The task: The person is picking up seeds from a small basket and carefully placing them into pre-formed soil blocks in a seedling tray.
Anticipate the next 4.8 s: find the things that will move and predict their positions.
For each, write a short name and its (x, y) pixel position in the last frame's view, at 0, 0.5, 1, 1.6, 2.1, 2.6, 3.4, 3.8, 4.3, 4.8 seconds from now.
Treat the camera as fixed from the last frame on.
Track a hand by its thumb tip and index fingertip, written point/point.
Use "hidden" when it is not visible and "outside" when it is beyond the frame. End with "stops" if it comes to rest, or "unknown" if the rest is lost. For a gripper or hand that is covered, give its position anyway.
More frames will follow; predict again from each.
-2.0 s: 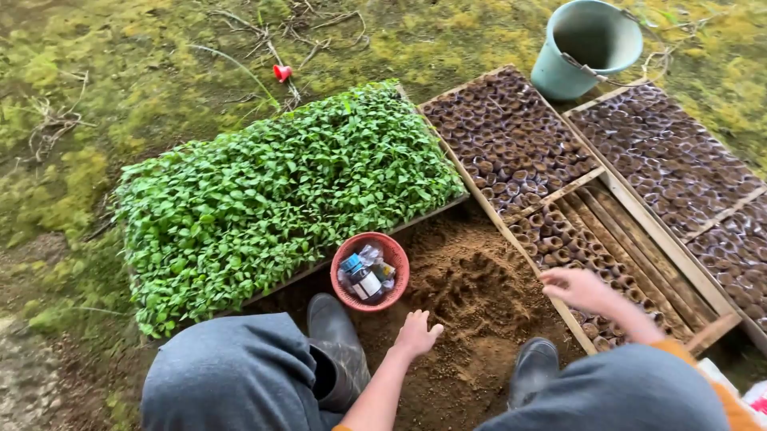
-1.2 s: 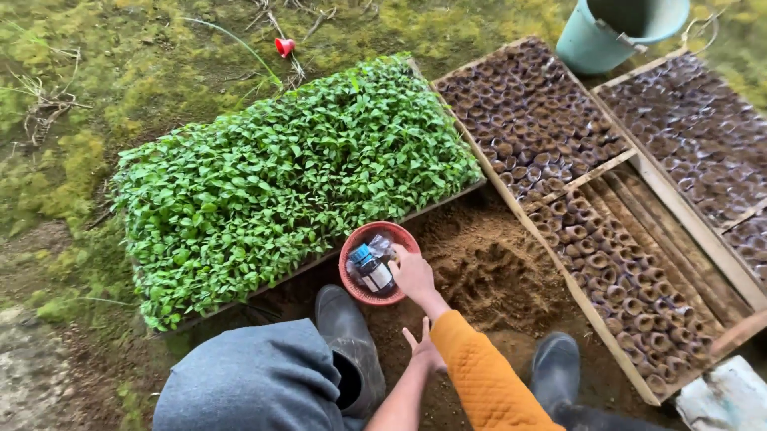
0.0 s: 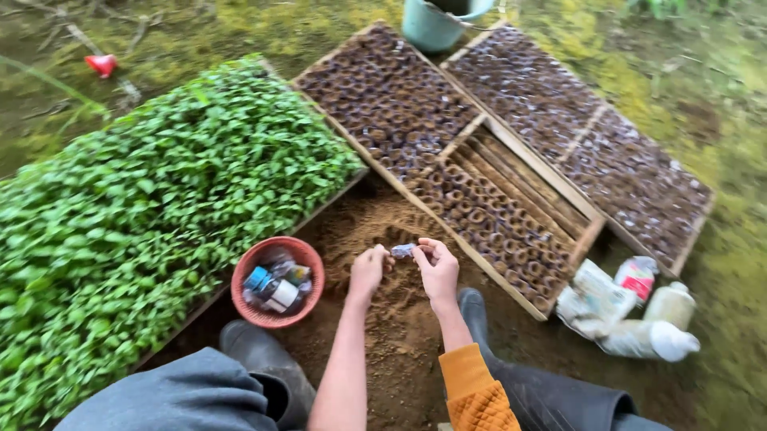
small clear plastic seedling bag: (403, 250) (424, 258) (421, 262) (423, 265) (410, 263) (402, 265) (406, 263) (396, 268) (377, 277) (378, 268)
left hand: (382, 248)/(392, 258) (420, 256)/(420, 260) (419, 252)/(420, 253) (422, 260)/(425, 262) (403, 260)/(406, 260) (396, 260)/(399, 261) (409, 265)/(394, 249) (392, 267)/(393, 253) (398, 297)/(382, 294) (395, 288)/(384, 288)
right hand: (416, 251)/(421, 242) (428, 262)/(430, 254) (427, 262)/(423, 259) (428, 261)/(422, 262) (427, 263)/(423, 262) (411, 264)/(408, 265) (411, 264)/(408, 266) (411, 264)/(415, 258) (407, 258)/(402, 249) (415, 267)/(415, 249)

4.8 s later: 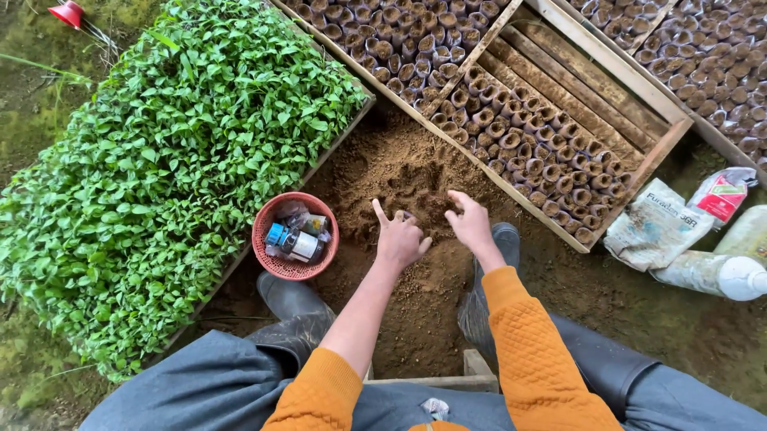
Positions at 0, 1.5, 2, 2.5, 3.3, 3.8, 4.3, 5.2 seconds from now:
left hand: (427, 240)/(415, 238) (423, 246)/(407, 240) (411, 239)/(406, 237) (414, 239)/(406, 228) (411, 243)/(401, 236) (415, 244)/(404, 237) (418, 252)/(408, 236) (412, 254)/(403, 243)
right hand: (448, 214)/(449, 191) (415, 211)/(414, 202) (417, 237)/(418, 204) (411, 219)/(408, 203) (421, 209)/(421, 200) (418, 241)/(422, 214) (410, 221)/(410, 210) (419, 219)/(419, 208)

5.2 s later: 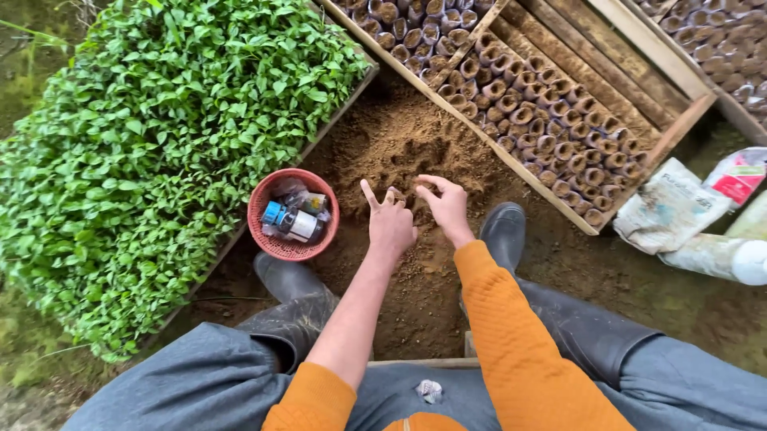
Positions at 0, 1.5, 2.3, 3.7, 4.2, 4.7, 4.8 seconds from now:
small clear plastic seedling bag: (395, 195) (394, 192) (401, 190) (409, 201) stops
left hand: (410, 228)/(401, 216) (411, 228)/(399, 215) (414, 212)/(405, 205) (412, 230)/(417, 215) (395, 186)/(414, 201) (399, 186)/(417, 196) (398, 182)/(416, 193)
right hand: (418, 191)/(418, 179) (418, 184)/(415, 178) (419, 205)/(410, 184) (422, 208)/(417, 207) (415, 208)/(413, 206) (412, 209)/(404, 201) (416, 209)/(404, 200)

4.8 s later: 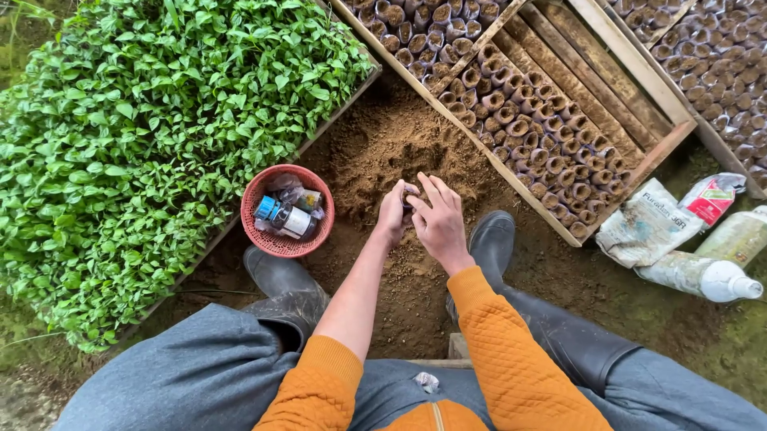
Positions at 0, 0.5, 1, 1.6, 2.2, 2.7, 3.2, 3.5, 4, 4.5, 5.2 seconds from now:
small clear plastic seedling bag: (409, 199) (408, 197) (396, 194) (408, 192) (394, 192) (400, 189) (401, 191) (391, 198) (410, 193) (415, 197) (416, 198)
left hand: (400, 180)/(417, 191) (402, 178)/(417, 188) (388, 179)/(403, 189) (398, 176)/(412, 184) (388, 177)/(401, 184) (393, 175)/(406, 182) (397, 176)/(407, 181) (386, 185)/(398, 189) (408, 178)/(421, 183) (413, 183)/(425, 191) (417, 184)/(424, 191)
right hand: (420, 206)/(409, 198) (420, 209)/(409, 201) (410, 204)/(408, 171) (416, 191)/(417, 184) (408, 213)/(405, 181) (409, 184)/(408, 176) (419, 210)/(428, 179) (423, 195)/(416, 187) (419, 208)/(414, 190) (414, 211)/(418, 192) (416, 215)/(418, 209)

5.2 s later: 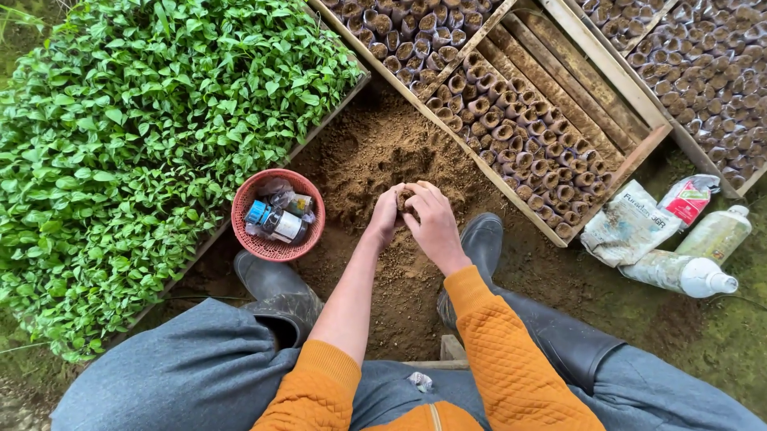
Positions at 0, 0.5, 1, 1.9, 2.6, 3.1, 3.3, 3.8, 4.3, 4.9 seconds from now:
small clear plastic seedling bag: (404, 198) (401, 195) (402, 192) (402, 187) (395, 187) (380, 182) (385, 180) (397, 182) stops
left hand: (405, 184)/(412, 191) (403, 182)/(411, 195) (401, 177)/(412, 189) (404, 174)/(414, 185) (392, 173)/(402, 180) (370, 169)/(381, 173) (378, 167)/(388, 171) (390, 167)/(402, 173) (395, 170)/(407, 177) (391, 170)/(405, 180)
right hand: (405, 214)/(407, 208) (409, 204)/(404, 197) (407, 202)/(406, 192) (403, 198)/(408, 194) (395, 203)/(394, 187) (410, 187)/(404, 176) (419, 174)/(420, 166) (408, 185)/(409, 164) (398, 193)/(399, 174) (401, 191)/(402, 184)

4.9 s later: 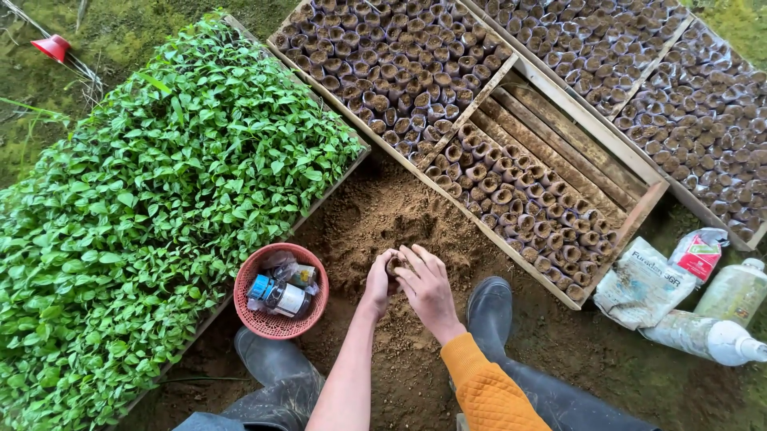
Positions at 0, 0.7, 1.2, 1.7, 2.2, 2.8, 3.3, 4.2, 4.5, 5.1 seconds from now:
right hand: (397, 274)/(397, 268) (412, 275)/(402, 264) (404, 283)/(404, 262) (401, 290)/(403, 267) (401, 290)/(401, 271) (404, 286)/(401, 273) (395, 281)/(395, 269) (398, 264)/(394, 253) (418, 277)/(402, 259) (404, 287)/(396, 260)

